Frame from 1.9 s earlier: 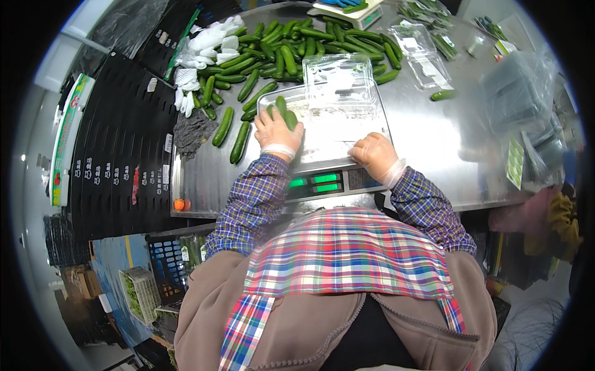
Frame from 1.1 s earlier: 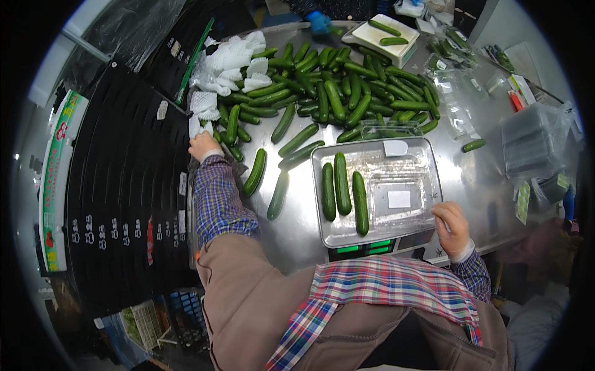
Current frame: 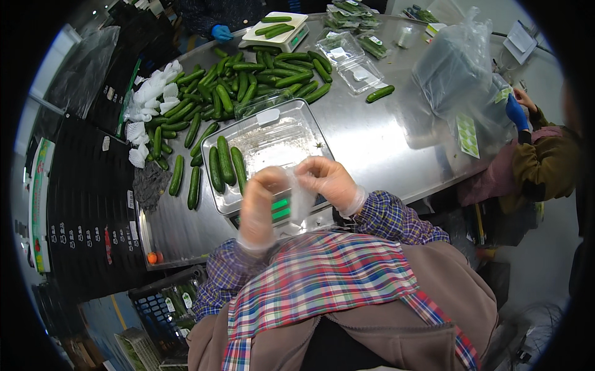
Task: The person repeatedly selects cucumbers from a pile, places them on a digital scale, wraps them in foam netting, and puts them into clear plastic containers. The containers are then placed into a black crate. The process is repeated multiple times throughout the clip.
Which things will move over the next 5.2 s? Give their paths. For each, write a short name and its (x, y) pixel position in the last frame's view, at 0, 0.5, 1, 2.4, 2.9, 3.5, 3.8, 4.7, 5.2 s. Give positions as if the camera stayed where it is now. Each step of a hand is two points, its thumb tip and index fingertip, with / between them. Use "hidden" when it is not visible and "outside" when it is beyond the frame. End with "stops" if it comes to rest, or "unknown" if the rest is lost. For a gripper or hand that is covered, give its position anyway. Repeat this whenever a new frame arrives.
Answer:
bunch of three green cucumbers: (227, 164) (227, 164) (227, 164) (226, 164) (230, 172) (232, 164) (218, 153) (277, 160) (280, 157)
white foam net: (298, 193) (305, 188) (314, 239) (274, 164) (299, 165) stops
left hand: (272, 187)/(277, 176) (280, 181)/(280, 177) (298, 245)/(296, 241) (235, 158)/(206, 150) (232, 171)/(213, 157) (251, 181)/(220, 157) (237, 169)/(211, 146) (251, 167)/(249, 159) (271, 172)/(262, 161)
right hand: (300, 181)/(295, 173) (306, 171)/(302, 160) (309, 237)/(309, 233) (296, 153)/(302, 152) (301, 153)/(296, 149) (311, 146)/(311, 119) (311, 145)/(308, 120) (304, 150)/(302, 145) (306, 151)/(304, 144)

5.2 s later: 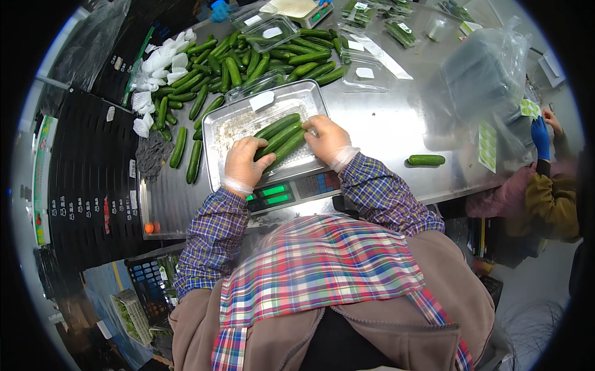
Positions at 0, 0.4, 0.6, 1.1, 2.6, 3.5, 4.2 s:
clear plastic clamshell container: (273, 125) (273, 127) (284, 141) (284, 148) hidden hidden hidden
left hand: (268, 154)/(260, 142) (213, 108)/(231, 108) (250, 151)/(236, 130) (262, 174)/(259, 165) (145, 262)/(149, 263) (174, 147)/(179, 147) (265, 80)/(271, 76)
right hand: (307, 136)/(306, 128) (322, 118)/(324, 110) (324, 127)/(325, 121) (327, 148)/(327, 143) (287, 172)/(279, 171) (321, 74)/(315, 68) (314, 51)/(314, 50)

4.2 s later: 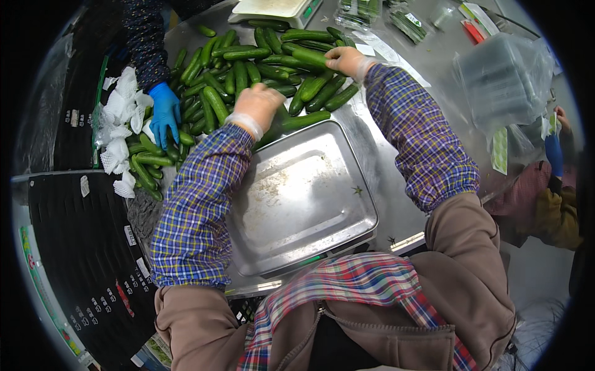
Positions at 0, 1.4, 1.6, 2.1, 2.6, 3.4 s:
thick dark green cucumber: hidden (260, 121) (292, 155) (289, 153) (289, 153) (283, 134)
long green cucumber: (313, 58) (315, 176) (313, 174) (313, 174) (313, 174) (299, 148)
green cucumber: hidden (305, 136) (298, 225) (304, 191) (304, 191) (286, 164)
clear plastic clamshell container: (381, 78) (381, 78) (381, 78) (381, 79) (378, 66) (384, 115)
left hand: (268, 108)/(275, 101) (245, 140)/(246, 135) (272, 171)/(271, 156) (179, 214)/(178, 200) (174, 301)/(172, 290) (307, 166)/(289, 131)
right hand: (325, 63)/(323, 58) (333, 146)/(325, 130) (315, 214)/(303, 210) (388, 103)/(377, 85) (391, 97)/(388, 93) (386, 154)/(387, 152)

